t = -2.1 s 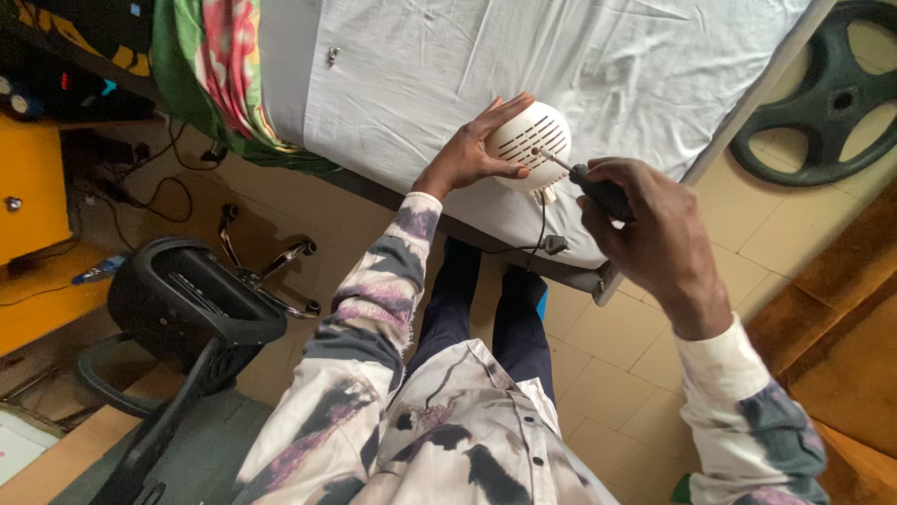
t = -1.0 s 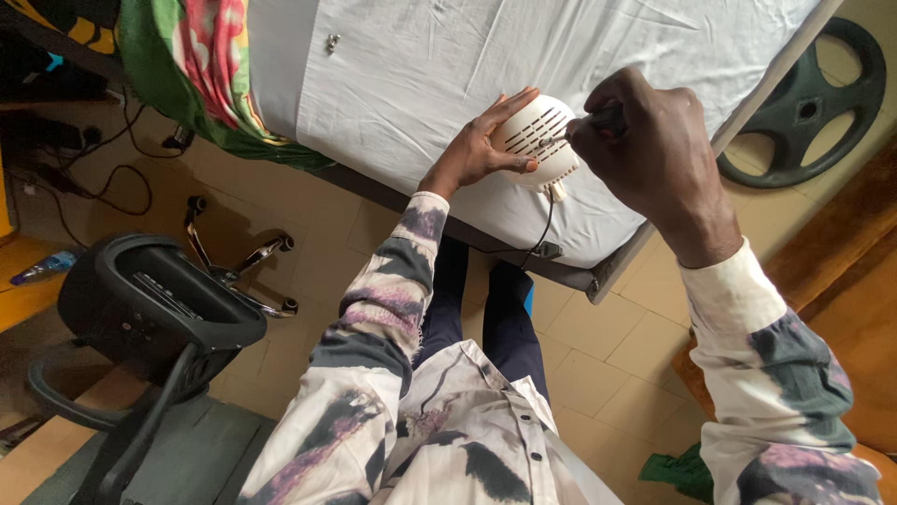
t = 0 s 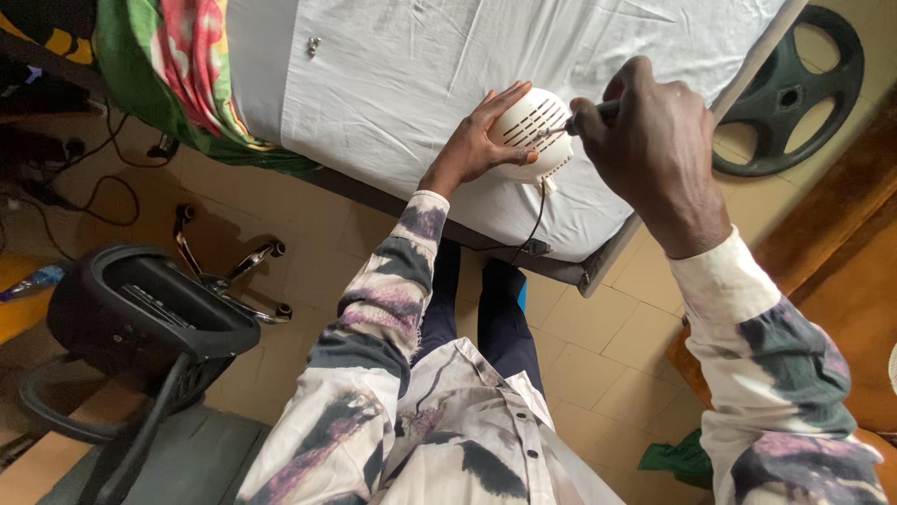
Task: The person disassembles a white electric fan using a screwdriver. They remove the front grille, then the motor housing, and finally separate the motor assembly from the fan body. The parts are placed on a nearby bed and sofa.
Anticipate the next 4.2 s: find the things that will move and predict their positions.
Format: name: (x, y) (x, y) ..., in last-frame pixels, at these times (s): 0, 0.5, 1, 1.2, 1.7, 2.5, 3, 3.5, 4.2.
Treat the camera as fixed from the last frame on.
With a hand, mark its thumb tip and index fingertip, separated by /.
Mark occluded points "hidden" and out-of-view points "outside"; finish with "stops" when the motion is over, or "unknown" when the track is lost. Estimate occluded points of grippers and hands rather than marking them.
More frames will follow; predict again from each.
black and red screwdriver: (577, 125) (580, 130) (564, 135) (582, 131) (568, 132) (573, 123) (561, 121) (588, 137) (603, 144)
left hand: (538, 167)/(528, 87) (539, 168)/(532, 86) (540, 173)/(536, 90) (536, 171)/(533, 89) (532, 170)/(528, 89) (536, 166)/(532, 85) (533, 165)/(529, 86) (546, 170)/(551, 91) (539, 168)/(549, 93)
right hand: (576, 106)/(618, 91) (579, 124)/(599, 113) (574, 135)/(577, 127) (596, 138)/(598, 130) (581, 145)/(584, 135) (569, 124)/(592, 99) (564, 136)/(567, 122) (588, 133)/(603, 97) (610, 169)/(648, 116)

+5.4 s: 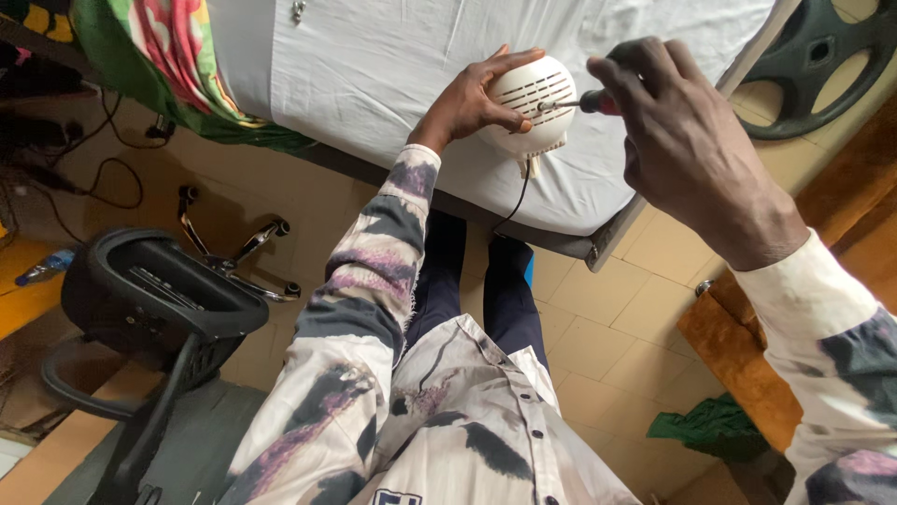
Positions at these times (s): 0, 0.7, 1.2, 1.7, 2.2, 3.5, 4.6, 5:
white vented motor cover: (534, 102) (531, 101) (531, 100) (531, 103) (533, 103) (538, 97) (590, 98) (647, 110)
black and red screwdriver: (590, 102) (580, 97) (581, 97) (583, 99) (573, 103) (584, 72) stops
left hand: (524, 136)/(541, 55) (521, 137)/(535, 52) (522, 135)/(533, 51) (519, 139)/(536, 56) (522, 140)/(537, 57) (539, 138)/(535, 52) (496, 106)/(509, 106) (497, 118)/(493, 106)
right hand: (623, 116)/(589, 52) (614, 123)/(586, 89) (604, 121)/(580, 66) (599, 105)/(617, 33) (614, 126)/(583, 104) (520, 163)/(591, 90) (570, 158)/(666, 83) (621, 174)/(736, 101)

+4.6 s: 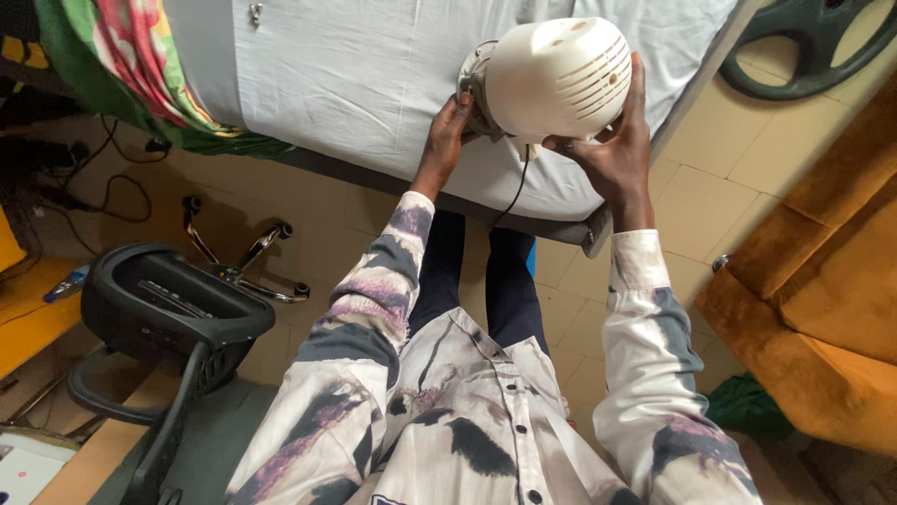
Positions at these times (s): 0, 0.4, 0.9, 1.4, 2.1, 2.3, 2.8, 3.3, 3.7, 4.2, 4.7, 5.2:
white vented motor cover: (558, 79) (615, 88) (729, 119) (768, 177) (791, 247) (790, 269) (768, 326) (700, 296) (669, 276) (692, 273) (654, 217) (677, 104)
fan motor assembly with cord: (481, 93) (498, 90) (514, 90) stops
left hand: (465, 95)/(483, 93) (468, 108)/(467, 94) (533, 151)/(519, 111) (658, 183)/(650, 140) (721, 234)/(719, 212) (722, 251)/(723, 227) (820, 307)/(831, 294) (710, 227)/(708, 251) (652, 219)/(668, 222) (642, 193)/(665, 166) (538, 135)/(543, 119) (340, 54)/(331, 46)
right hand: (542, 145)/(639, 56) (593, 160)/(714, 70) (684, 186)/(840, 122) (726, 235)/(874, 187) (772, 308)/outside (772, 325)/outside (743, 358)/(828, 294) (788, 256)/(737, 250) (749, 236)/(705, 234) (773, 255)/(733, 247) (737, 201)/(692, 207) (759, 137)/(707, 102)

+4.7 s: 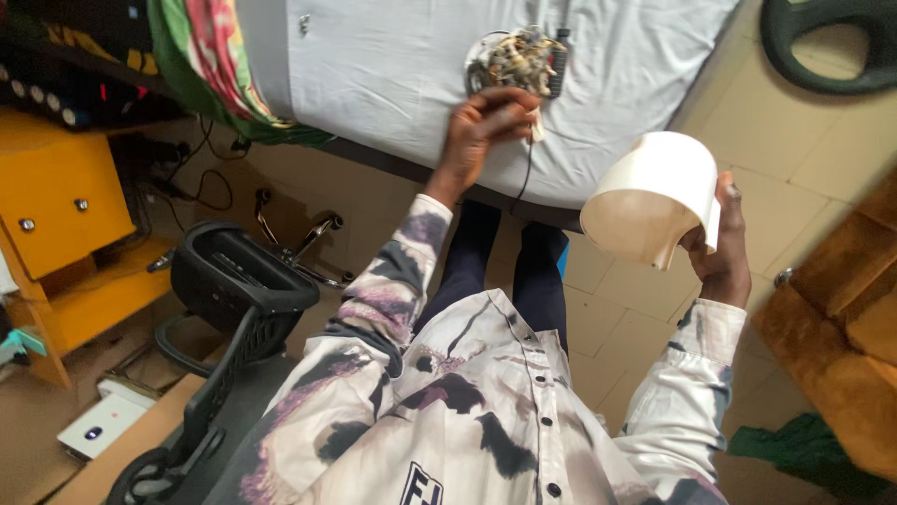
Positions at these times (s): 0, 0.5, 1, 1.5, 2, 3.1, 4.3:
white vented motor cover: (652, 198) (646, 73) (659, 9) outside outside outside outside
black and red screwdriver: (562, 36) (562, 36) (562, 36) (562, 36) (562, 36) (562, 36) (564, 67)
left hand: (513, 107)/(521, 94) (365, 51)/(359, 45) (349, 40)/(341, 33) (360, 68)/(333, 35) (391, 82)/(349, 36) (521, 119)/(471, 32) (516, 118)/(485, 43)
right hand: (731, 177)/(691, 187) (724, 100)/(692, 76) (733, 49)/(703, 28) outside outside (577, 108)/(581, 95) (565, 114)/(574, 96)

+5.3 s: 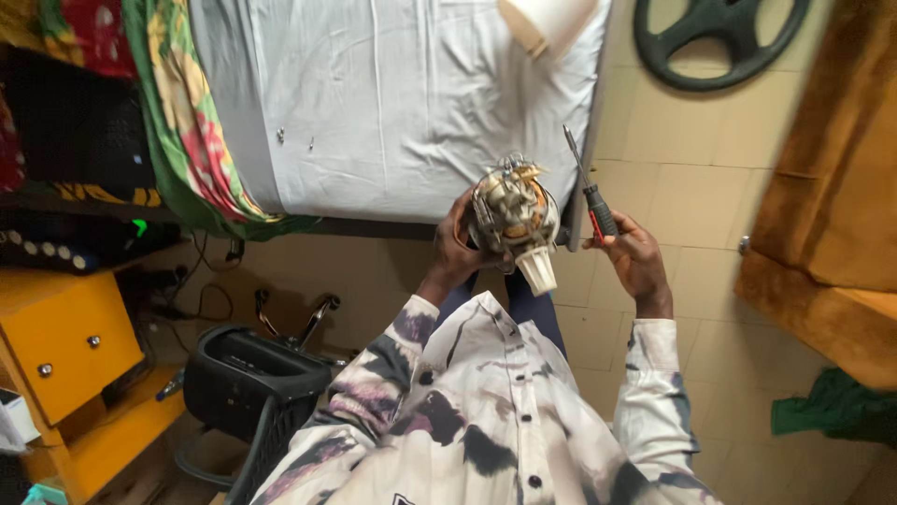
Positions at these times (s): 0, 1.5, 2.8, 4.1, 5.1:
black and red screwdriver: (591, 194) outside outside outside outside
fan motor assembly with cord: (513, 210) outside outside outside outside
left hand: (510, 259)/(483, 184) outside outside outside outside
right hand: (609, 236)/(598, 212) (872, 489)/(863, 454) outside outside outside

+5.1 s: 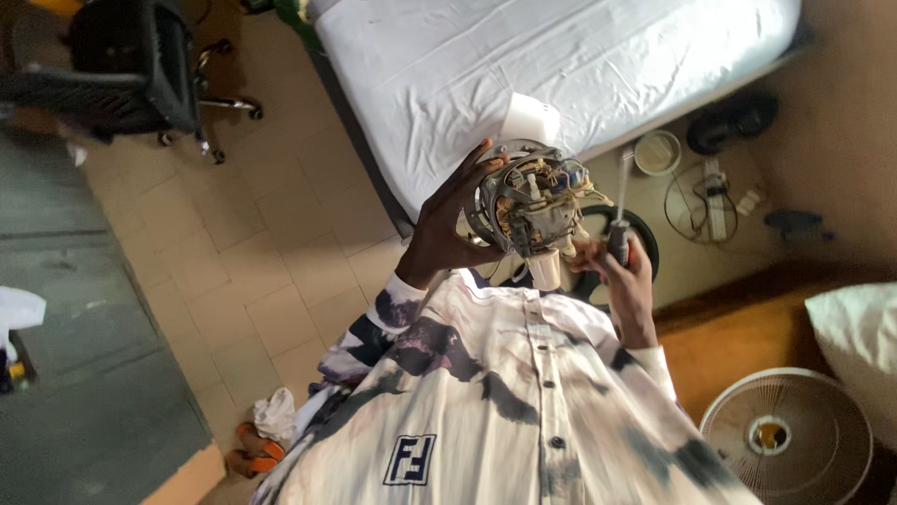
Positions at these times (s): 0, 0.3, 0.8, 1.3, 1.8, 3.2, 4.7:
black and red screwdriver: (619, 224) (641, 216) (652, 237) (697, 278) (722, 310) (751, 311) (698, 264)
fan motor assembly with cord: (530, 203) (561, 232) (575, 251) (572, 249) (583, 267) (586, 250) (628, 248)
left hand: (509, 246)/(496, 159) (524, 263)/(540, 184) (535, 280)/(569, 211) (541, 269)/(562, 206) (553, 277)/(562, 208) (550, 290)/(542, 240) (618, 302)/(620, 195)
right hand: (598, 253)/(603, 243) (621, 232)/(612, 229) (617, 251)/(617, 246) (625, 272)/(650, 274) (644, 292)/(673, 300) (662, 295)/(695, 302) (643, 275)/(650, 268)

